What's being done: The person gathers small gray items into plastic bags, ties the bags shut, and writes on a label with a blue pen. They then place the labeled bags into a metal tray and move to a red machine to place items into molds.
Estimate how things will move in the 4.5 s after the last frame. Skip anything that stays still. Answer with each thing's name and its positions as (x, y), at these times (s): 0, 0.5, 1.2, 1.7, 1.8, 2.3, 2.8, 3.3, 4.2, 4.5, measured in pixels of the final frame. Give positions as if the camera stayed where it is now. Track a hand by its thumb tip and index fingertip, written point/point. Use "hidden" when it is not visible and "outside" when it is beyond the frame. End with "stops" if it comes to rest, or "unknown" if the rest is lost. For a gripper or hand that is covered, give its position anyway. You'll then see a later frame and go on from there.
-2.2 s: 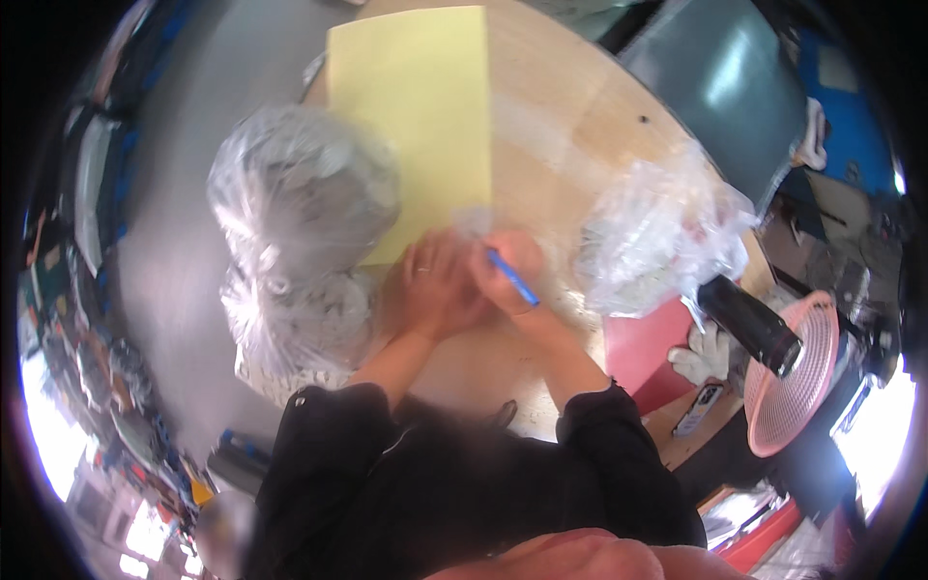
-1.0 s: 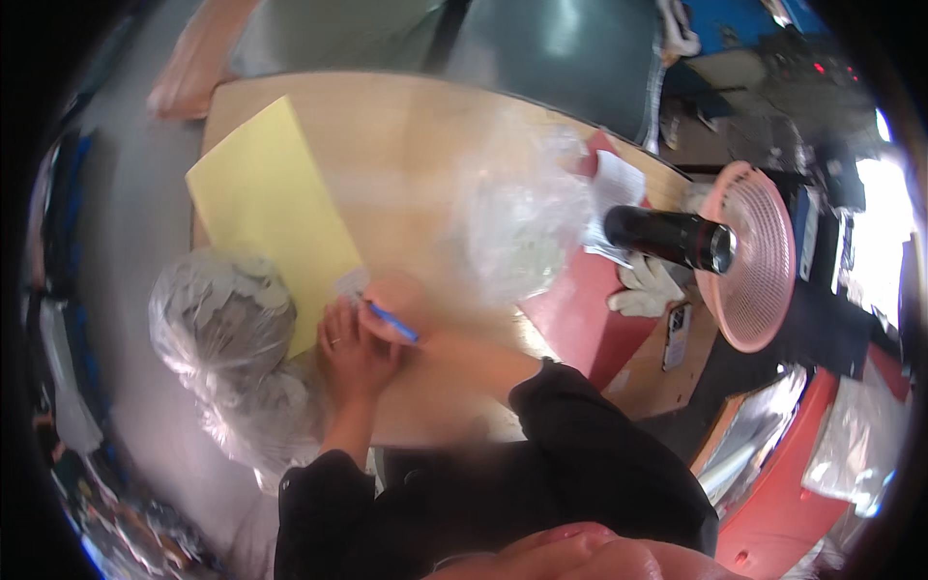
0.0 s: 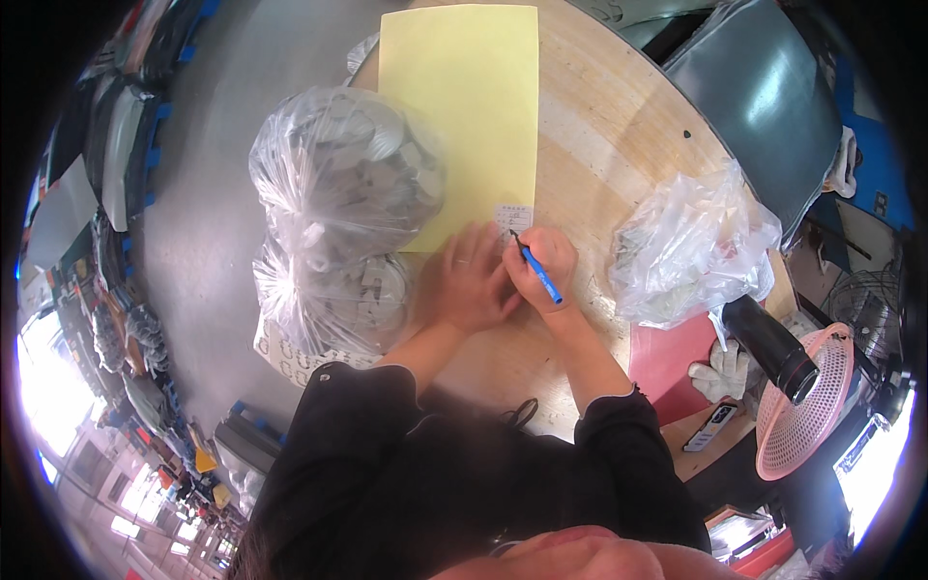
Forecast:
blue pen: (535, 267) (541, 266) (540, 277) (538, 274) (540, 275) (540, 274) (600, 251) (604, 234) (579, 253) (591, 266)
right hand: (512, 244)/(523, 248) (517, 243)/(526, 246) (515, 253)/(525, 255) (515, 252)/(525, 255) (515, 252)/(525, 254) (517, 250)/(528, 251) (577, 225)/(576, 226) (548, 208)/(540, 197) (588, 217)/(586, 192) (567, 241)/(565, 219)

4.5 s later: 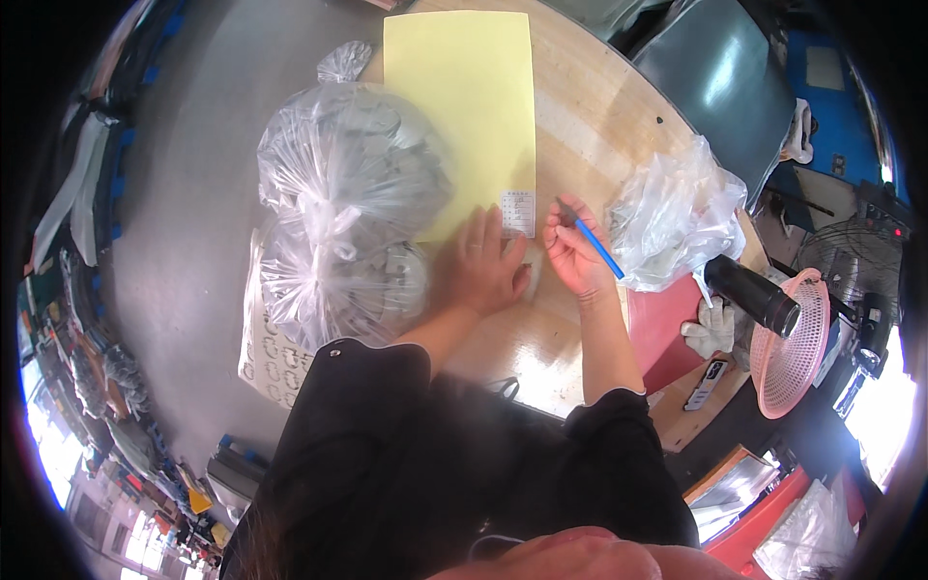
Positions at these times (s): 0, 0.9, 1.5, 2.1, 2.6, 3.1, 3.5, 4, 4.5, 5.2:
blue pen: (590, 239) (549, 258) (550, 256) (561, 262) (552, 258) (553, 257) (555, 261) (550, 261) (558, 261) (596, 236)
right hand: (567, 219)/(562, 200) (523, 234)/(527, 237) (522, 235)/(526, 238) (531, 236)/(536, 239) (524, 234)/(531, 236) (527, 235)/(531, 238) (526, 236)/(533, 241) (522, 238)/(529, 242) (532, 235)/(539, 240) (565, 253)/(579, 266)

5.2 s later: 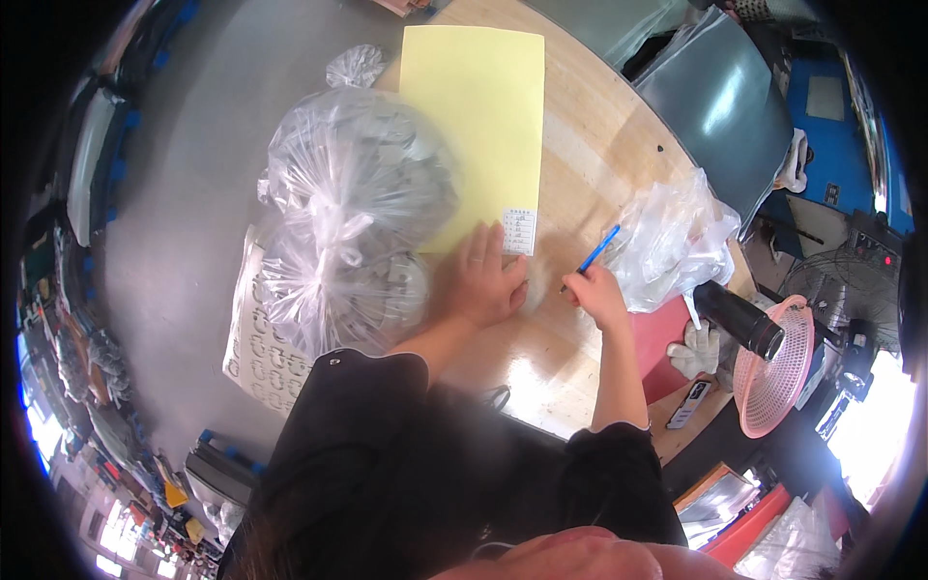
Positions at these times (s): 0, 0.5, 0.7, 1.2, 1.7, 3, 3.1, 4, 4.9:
small white label: (519, 232) (513, 232) (511, 233) (512, 234) (512, 234) (519, 238) (517, 235) (405, 293) (305, 304)
left hand: (520, 284)/(522, 261) (522, 287)/(527, 260) (522, 287)/(527, 260) (524, 284)/(523, 261) (523, 285)/(524, 260) (524, 284)/(520, 263) (526, 286)/(517, 266) (433, 377)/(429, 367) (340, 352)/(305, 312)
right hand: (560, 272)/(573, 285) (525, 216)/(516, 204) (523, 218)/(513, 208) (521, 217)/(513, 209) (522, 214)/(512, 207) (520, 215)/(514, 204) (518, 214)/(514, 204) (424, 306)/(428, 295) (333, 330)/(330, 301)

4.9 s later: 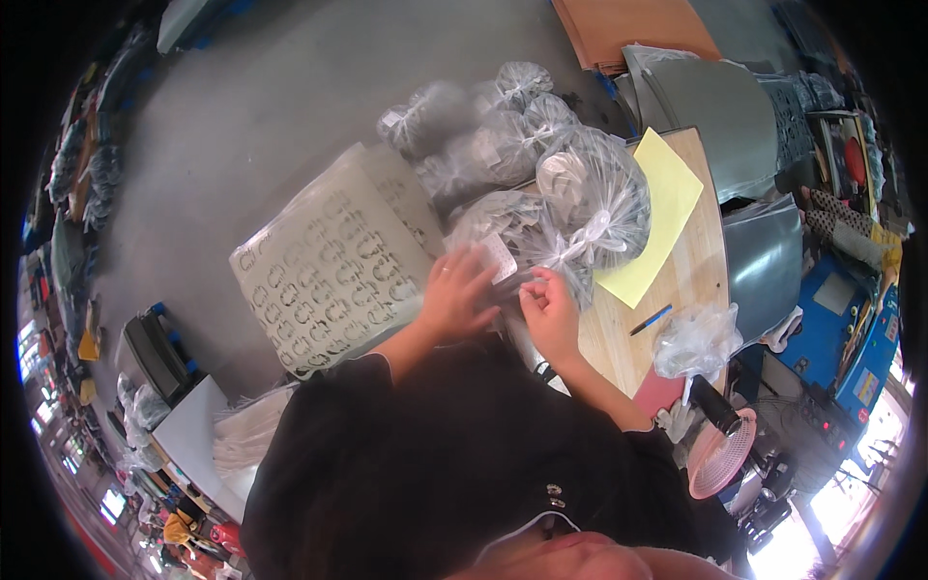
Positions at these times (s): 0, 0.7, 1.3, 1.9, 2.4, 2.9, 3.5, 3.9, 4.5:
tied pair of clear bags of gray pieces: (555, 229) (555, 229) (555, 229) (555, 224) (525, 180) (351, 155) (416, 131) (451, 97) (464, 82)
left hand: (494, 308)/(494, 264) (479, 309)/(499, 281) (506, 281)/(500, 232) (604, 248)/(590, 249) (485, 223)/(496, 228) (335, 169)/(336, 188) (403, 138)/(399, 148) (437, 107)/(435, 109) (482, 122)/(466, 118)
right hand: (524, 292)/(529, 270) (527, 299)/(518, 271) (630, 274)/(632, 265) (657, 259)/(657, 256) (652, 221)/(654, 217) (596, 168)/(620, 152) (601, 179)/(624, 159) (600, 185)/(625, 166) (600, 186)/(627, 169)

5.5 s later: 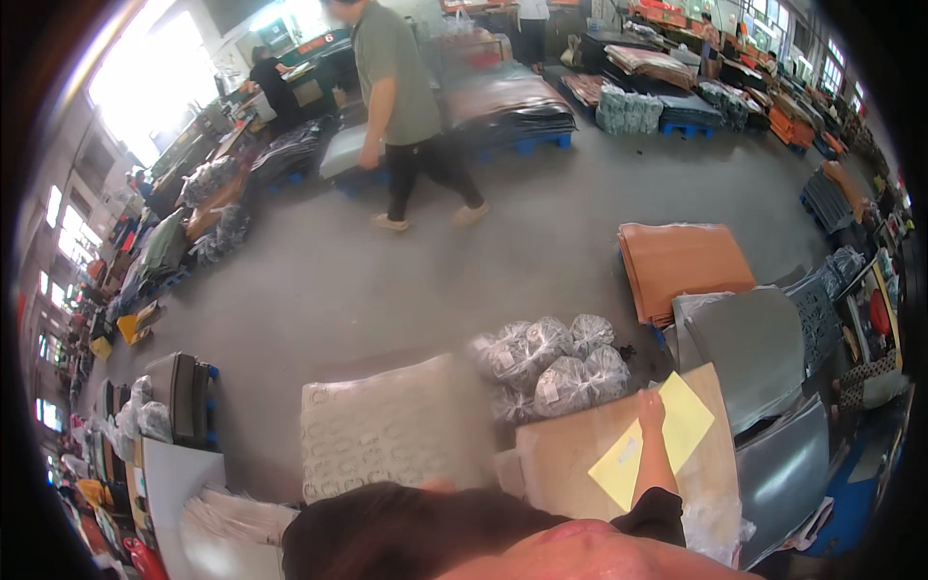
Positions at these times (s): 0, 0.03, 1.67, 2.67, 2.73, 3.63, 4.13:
left hand: (453, 487)/(448, 487) (450, 484)/(446, 484) (552, 560)/(554, 551) (570, 531)/(576, 522) (588, 543)/(596, 533) unknown
right hand: (637, 395)/(647, 389) (640, 397)/(649, 390) outside outside outside unknown

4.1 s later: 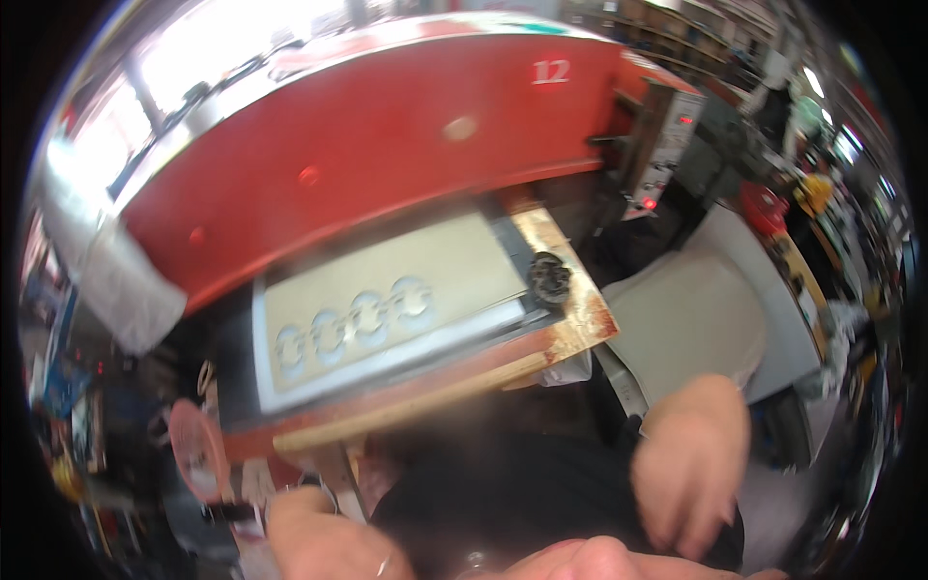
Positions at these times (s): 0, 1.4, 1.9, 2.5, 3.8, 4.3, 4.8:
left hand: outside (451, 455)/(450, 452) (418, 459)/(422, 449) (382, 474)/(382, 470) (453, 461)/(457, 447) (447, 463)/(441, 458) (405, 439)/(398, 440)
right hand: (726, 516)/(680, 538) (461, 438)/(459, 430) (476, 435)/(467, 419) (442, 429)/(448, 428) (460, 453)/(465, 457) (460, 449)/(463, 451) (529, 302)/(536, 290)

